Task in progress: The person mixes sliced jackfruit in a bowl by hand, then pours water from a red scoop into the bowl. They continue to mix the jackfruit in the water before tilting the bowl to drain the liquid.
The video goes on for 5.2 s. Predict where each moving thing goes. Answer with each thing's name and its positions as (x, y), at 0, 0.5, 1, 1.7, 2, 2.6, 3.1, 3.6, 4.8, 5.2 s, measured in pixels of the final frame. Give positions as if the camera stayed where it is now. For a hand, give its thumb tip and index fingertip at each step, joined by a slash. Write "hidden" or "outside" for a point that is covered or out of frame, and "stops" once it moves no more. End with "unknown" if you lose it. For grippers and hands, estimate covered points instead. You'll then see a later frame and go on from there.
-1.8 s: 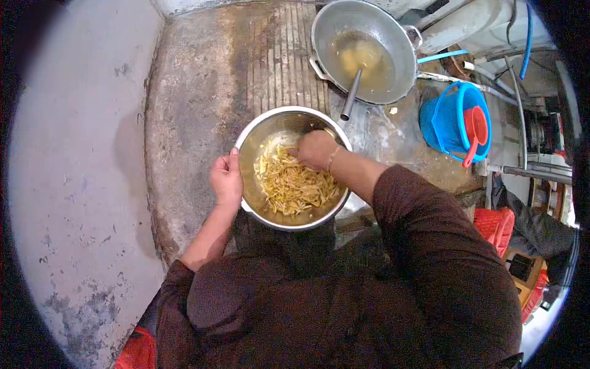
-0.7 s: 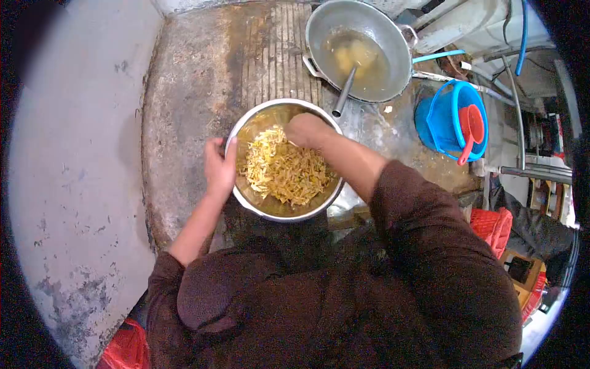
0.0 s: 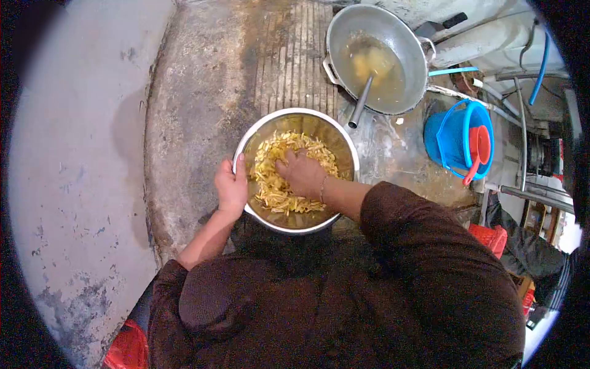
stainless steel bowl: (296, 171) (295, 168) (298, 171) (293, 159) stops
yellow sliced jackfruit: (288, 173) (288, 176) (302, 163) (287, 169) (291, 182) (288, 163) (304, 156) (291, 158) (287, 167) (291, 161)
left hand: (242, 156)/(239, 172) (239, 168)/(240, 180) (255, 128)/(247, 135) (239, 156)/(240, 169) (236, 137)/(229, 149) (239, 151)/(231, 165) (236, 139)/(240, 143) (239, 139)/(243, 145) (239, 144)/(241, 147) (238, 145)/(241, 151)
right hand: (289, 180)/(281, 165) (287, 172)/(287, 164) (268, 198)/(270, 195) (294, 156)/(297, 149) (280, 159)/(281, 157) (305, 170)/(309, 168) (258, 187)/(260, 177) (287, 171)/(272, 162) (275, 126)/(289, 117) (293, 190)/(284, 182)

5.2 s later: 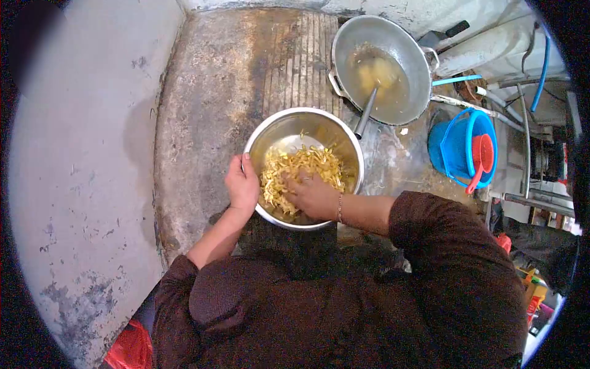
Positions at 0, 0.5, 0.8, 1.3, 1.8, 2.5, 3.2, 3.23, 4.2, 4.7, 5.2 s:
yellow sliced jackfruit: (297, 171) (296, 178) (292, 179) (292, 177) (297, 173) (293, 178) (307, 173) (308, 173) (299, 177) (301, 185) (292, 192)
right hand: (299, 199)/(290, 192) (277, 170)/(282, 164) (269, 145)/(281, 154) (289, 135)/(300, 135) (297, 193)/(286, 183) (276, 155)/(284, 152) (291, 203)/(281, 193) (293, 202)/(283, 191) (298, 148)/(308, 147) (306, 167)/(316, 155) (286, 208)/(278, 185)

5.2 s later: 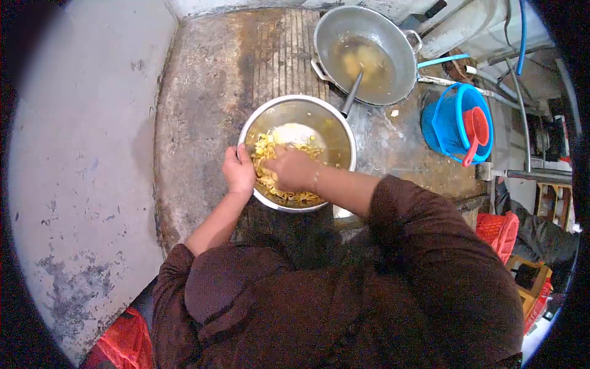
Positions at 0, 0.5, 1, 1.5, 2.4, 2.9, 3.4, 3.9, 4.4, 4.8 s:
stainless steel bowl: (297, 153) (294, 150) (293, 150) (294, 150) (295, 149) (297, 150) (297, 150) (302, 150) (318, 151) (385, 156)
yellow sliced jackfruit: (281, 171) (279, 160) (287, 159) (289, 146) (289, 155) (295, 157) (302, 161) (307, 158) (323, 160) (403, 181)
left hand: (242, 145)/(241, 153) (239, 146)/(239, 154) (239, 143)/(240, 151) (238, 140)/(243, 148) (244, 156)/(234, 139) (279, 158)/(278, 149) (247, 146)/(220, 126) (256, 158)/(254, 156) (255, 159)/(259, 149) (286, 132)/(298, 118)
right hand: (277, 186)/(268, 166) (286, 155)/(278, 144) (298, 145)/(305, 140) (287, 173)/(288, 171) (316, 154)/(320, 152) (303, 148)/(308, 147) (320, 138)/(309, 126) (333, 113)/(334, 118) (364, 114)/(358, 115) (351, 98)/(349, 100)

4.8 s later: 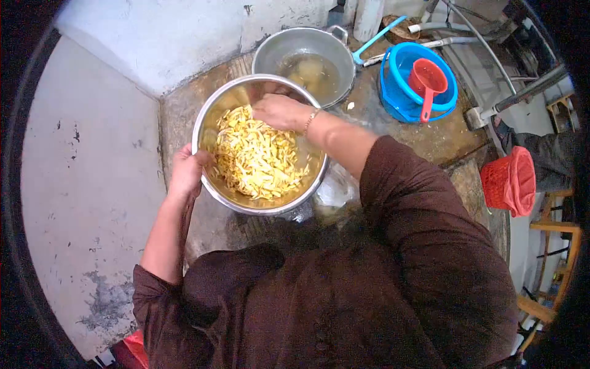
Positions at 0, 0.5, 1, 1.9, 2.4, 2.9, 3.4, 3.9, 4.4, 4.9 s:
stainless steel bowl: (261, 145) (249, 131) (262, 140) (262, 140) (268, 137) (271, 139) (274, 139) (276, 139) (278, 136) (284, 152)
yellow sliced jackfruit: (256, 155) (250, 155) (258, 160) (253, 155) (255, 152) (258, 153) (259, 152) (261, 152) (270, 153) (269, 163)
left hand: (208, 156)/(212, 146) (198, 152)/(199, 140) (203, 164)/(201, 156) (210, 160)/(209, 154) (215, 158)/(214, 156) (221, 156)/(217, 159) (227, 155)/(219, 161) (229, 155)/(221, 159) (217, 154)/(216, 142) (229, 159)/(222, 163)
right hand: (255, 117)/(262, 117) (282, 95)/(290, 105) (286, 116)/(288, 103) (277, 126)/(284, 106) (274, 129)/(286, 106) (271, 133)/(286, 111) (271, 136)/(286, 116) (274, 138)/(288, 116) (286, 121)/(291, 111) (286, 133)/(290, 116)

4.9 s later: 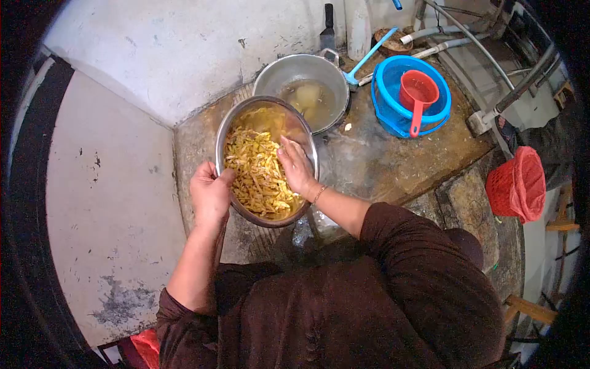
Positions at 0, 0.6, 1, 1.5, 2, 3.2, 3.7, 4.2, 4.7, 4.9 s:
stainless steel bowl: (267, 161) (269, 164) (272, 163) (275, 162) (279, 159) (277, 153) (279, 158) (281, 165) (285, 171) (286, 172)
yellow sliced jackfruit: (259, 173) (262, 176) (264, 175) (267, 173) (271, 172) (275, 166) (274, 169) (272, 176) (276, 184) (278, 187)
left hand: (229, 172)/(224, 174) (235, 172)/(229, 176) (238, 172)/(231, 175) (245, 171)/(236, 176) (251, 169)/(243, 174) (232, 163)/(231, 159) (236, 163)/(231, 166) (246, 164)/(239, 169) (258, 166)/(249, 173) (263, 166)/(254, 173)
right hand: (280, 152)/(283, 138) (280, 157)/(288, 144) (282, 156)/(289, 144) (282, 156)/(292, 142) (284, 156)/(292, 144) (288, 135)/(293, 133) (289, 147)/(294, 130) (285, 160)/(291, 138) (283, 167)/(289, 145) (285, 167)/(291, 145)

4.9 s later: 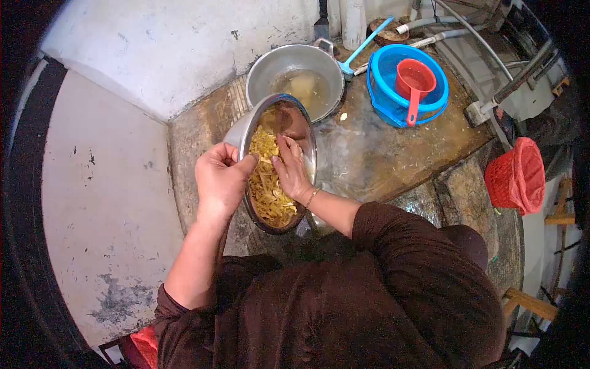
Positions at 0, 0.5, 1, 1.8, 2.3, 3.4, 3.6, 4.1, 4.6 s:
stainless steel bowl: (275, 162) (280, 161) (278, 150) (276, 155) (280, 152) (261, 191) (261, 193) (258, 195) (262, 192)
yellow sliced jackfruit: (268, 179) (273, 177) (272, 163) (269, 173) (273, 171) (267, 201) stops
left hand: (251, 157)/(241, 165) (259, 155)/(251, 162) (236, 147)/(228, 150) (243, 146)/(235, 153) (249, 142)/(242, 148) (221, 199)/(225, 194) (225, 205)/(229, 199) (223, 209)/(220, 211) (228, 210)/(230, 206)

